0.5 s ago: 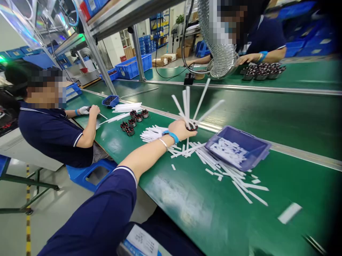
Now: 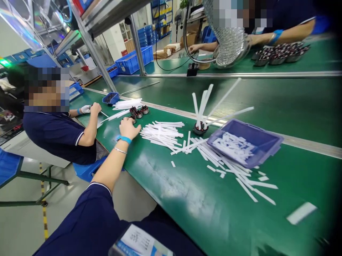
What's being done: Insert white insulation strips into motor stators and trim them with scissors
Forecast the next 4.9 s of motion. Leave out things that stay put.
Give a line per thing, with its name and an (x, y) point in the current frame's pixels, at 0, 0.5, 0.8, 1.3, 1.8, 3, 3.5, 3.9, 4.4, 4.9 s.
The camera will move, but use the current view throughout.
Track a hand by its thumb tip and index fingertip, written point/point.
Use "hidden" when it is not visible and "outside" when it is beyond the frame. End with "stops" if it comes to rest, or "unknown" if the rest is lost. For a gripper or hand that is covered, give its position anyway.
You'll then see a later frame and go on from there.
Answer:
steel motor stator with copper windings: (127, 127) (124, 125) (193, 169) (223, 180) (231, 184) (240, 197) (239, 201) (242, 203) (232, 204) (223, 183)
short white insulation strip: (301, 213) (301, 213) (301, 213) (257, 196) (252, 194) hidden hidden hidden hidden (243, 199)
left hand: (140, 126)/(137, 123) (133, 128)/(129, 130) (194, 151)/(194, 160) (230, 167)/(229, 174) (229, 181)/(237, 175) (227, 193)/(234, 191) (227, 197)/(236, 193) (230, 199)/(236, 193) (231, 204)/(231, 197) (235, 189)/(229, 183)

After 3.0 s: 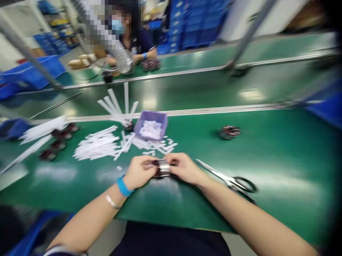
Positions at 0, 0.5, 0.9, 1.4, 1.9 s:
steel motor stator with copper windings: (162, 169) (162, 172) (164, 172) (160, 177) (150, 166)
left hand: (156, 171)/(159, 166) (157, 174)/(161, 167) (159, 174)/(161, 167) (161, 177)/(160, 171) (155, 166)/(155, 163)
right hand: (159, 172)/(166, 170) (160, 176)/(170, 174) (161, 173)/(175, 173) (159, 177)/(176, 176) (165, 165)/(164, 166)

